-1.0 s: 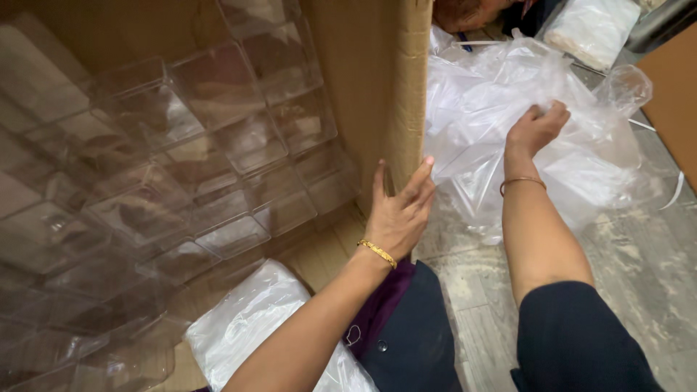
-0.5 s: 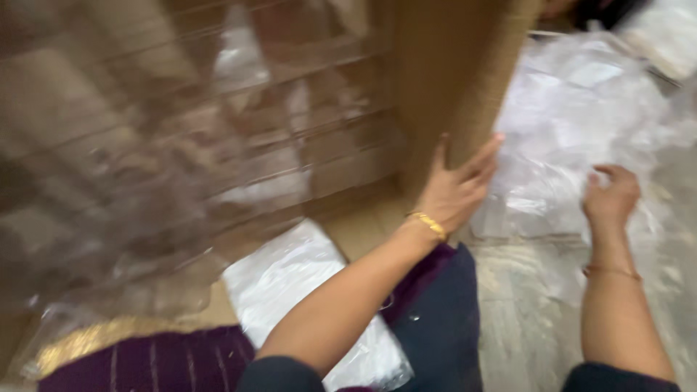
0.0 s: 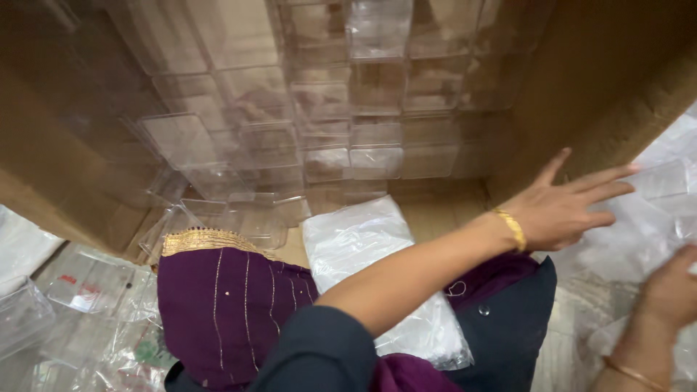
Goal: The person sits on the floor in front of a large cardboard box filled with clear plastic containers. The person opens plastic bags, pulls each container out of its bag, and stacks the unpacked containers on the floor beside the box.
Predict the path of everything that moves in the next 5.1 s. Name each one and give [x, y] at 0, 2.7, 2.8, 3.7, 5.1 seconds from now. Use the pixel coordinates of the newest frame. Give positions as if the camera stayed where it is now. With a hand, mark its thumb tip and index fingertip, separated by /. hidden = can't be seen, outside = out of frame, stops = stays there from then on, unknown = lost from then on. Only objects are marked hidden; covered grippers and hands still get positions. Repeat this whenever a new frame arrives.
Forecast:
left hand: [571, 229]/[592, 222] [145, 189]/[117, 160] [145, 193]/[103, 162] [157, 266]/[155, 259] [241, 203]/[296, 185]

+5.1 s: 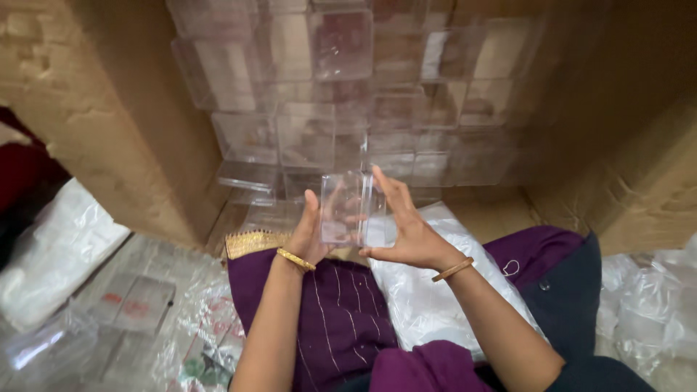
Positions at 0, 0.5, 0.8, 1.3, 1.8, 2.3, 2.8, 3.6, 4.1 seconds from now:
clear plastic container: [346, 209] [335, 208] [338, 210] [139, 300] hidden hidden hidden hidden hidden
clear plastic lid: [368, 209] [366, 207] [367, 208] [382, 224] [409, 211] [401, 210] [353, 211] [363, 200] [364, 212]
clear plastic container: [248, 183] [248, 183] [248, 183] [248, 183] [250, 195] [322, 214] [334, 210] [338, 200] [323, 200]
left hand: [307, 192]/[345, 182] [302, 188]/[346, 182] [306, 192]/[347, 180] [102, 317]/[110, 284] [240, 189]/[225, 194] [316, 208]/[309, 195] [334, 185]/[344, 180] [324, 188]/[347, 177] [291, 177]/[336, 161]
right hand: [362, 258]/[374, 170] [356, 255]/[372, 161] [353, 257]/[371, 163] [372, 259]/[388, 183] [395, 247]/[416, 177] [387, 241]/[411, 185] [345, 254]/[344, 181] [360, 233]/[367, 160] [368, 244]/[368, 171]

